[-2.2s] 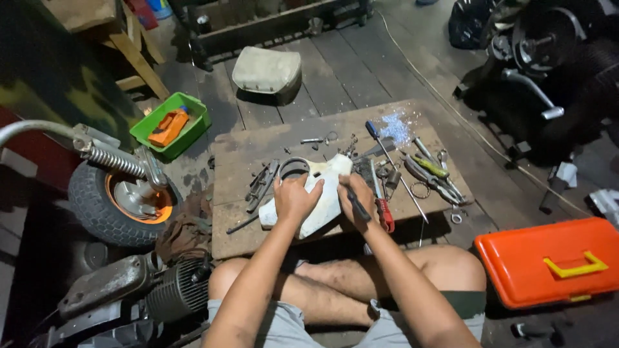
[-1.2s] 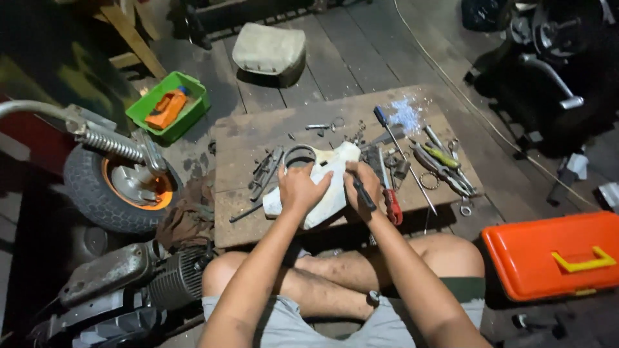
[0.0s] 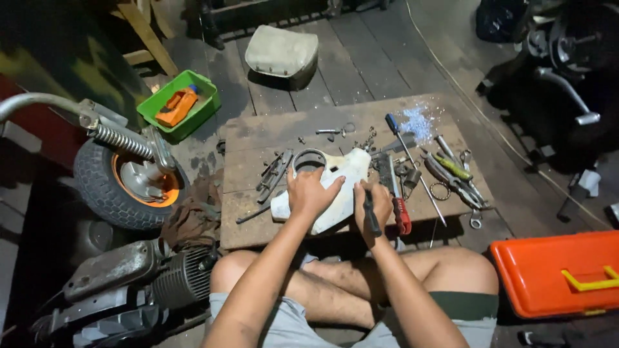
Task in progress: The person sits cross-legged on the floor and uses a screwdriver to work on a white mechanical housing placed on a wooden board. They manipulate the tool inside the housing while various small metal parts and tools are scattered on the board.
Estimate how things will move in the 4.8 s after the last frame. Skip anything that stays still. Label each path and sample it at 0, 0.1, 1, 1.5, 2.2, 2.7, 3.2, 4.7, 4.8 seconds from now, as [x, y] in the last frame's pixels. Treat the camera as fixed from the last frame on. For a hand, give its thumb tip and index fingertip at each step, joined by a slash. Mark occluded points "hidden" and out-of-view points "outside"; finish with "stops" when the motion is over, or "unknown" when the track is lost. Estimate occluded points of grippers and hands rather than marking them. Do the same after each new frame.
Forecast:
black-handled screwdriver: [369, 212] [370, 203] [375, 212] [376, 210] [374, 213] [365, 207] [366, 198] [373, 184] [370, 195]
right hand: [356, 185]/[360, 187] [359, 178]/[364, 182] [357, 182]/[359, 181] [356, 181]/[358, 178] [354, 185]/[358, 185] [344, 199]/[359, 182] [351, 187]/[352, 182] [363, 181]/[363, 176] [357, 188]/[356, 182]

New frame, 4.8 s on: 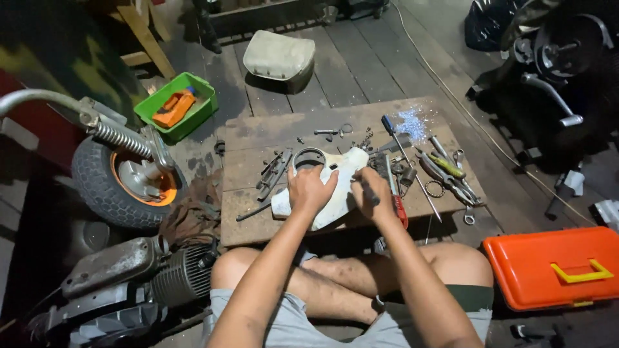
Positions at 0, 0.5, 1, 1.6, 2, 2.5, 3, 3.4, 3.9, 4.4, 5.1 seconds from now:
black-handled screwdriver: [368, 191] [365, 185] [353, 190] [356, 181] [349, 199] [353, 181] [350, 180] [356, 167] [356, 159] [354, 160] [348, 177]
left hand: [337, 172]/[321, 169] [335, 173]/[321, 170] [336, 172]/[322, 169] [332, 168]/[321, 167] [332, 169]/[322, 168] [328, 168]/[318, 167] stops
right hand: [356, 184]/[354, 179] [359, 177]/[360, 173] [343, 179]/[352, 172] [343, 172]/[356, 165] [338, 185]/[347, 175] [343, 166]/[355, 163] [340, 172]/[337, 164] [342, 165]/[340, 165] [337, 157]/[333, 158] [333, 161]/[331, 159] [331, 166]/[335, 159]

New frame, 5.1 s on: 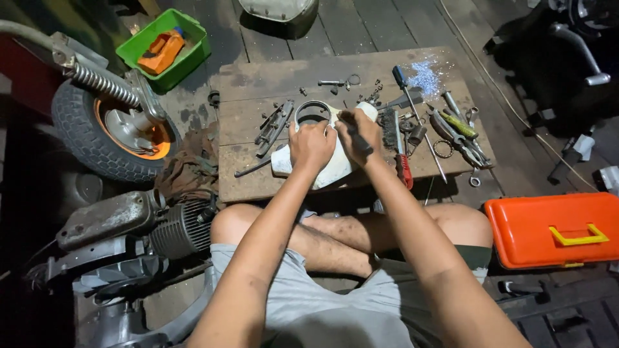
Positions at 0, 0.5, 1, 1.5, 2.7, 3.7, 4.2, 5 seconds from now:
black-handled screwdriver: [356, 136] [357, 131] [361, 134] [358, 134] [366, 126] stops

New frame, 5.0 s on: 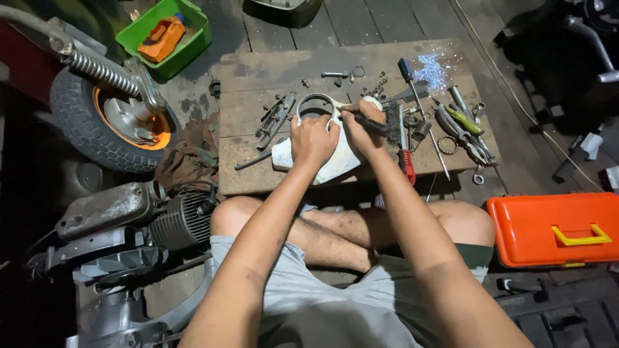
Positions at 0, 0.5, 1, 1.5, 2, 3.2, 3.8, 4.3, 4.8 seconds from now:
black-handled screwdriver: [368, 123] [369, 123] [373, 126] [362, 117] [362, 122] [364, 122] [361, 122] [351, 126] [351, 127]

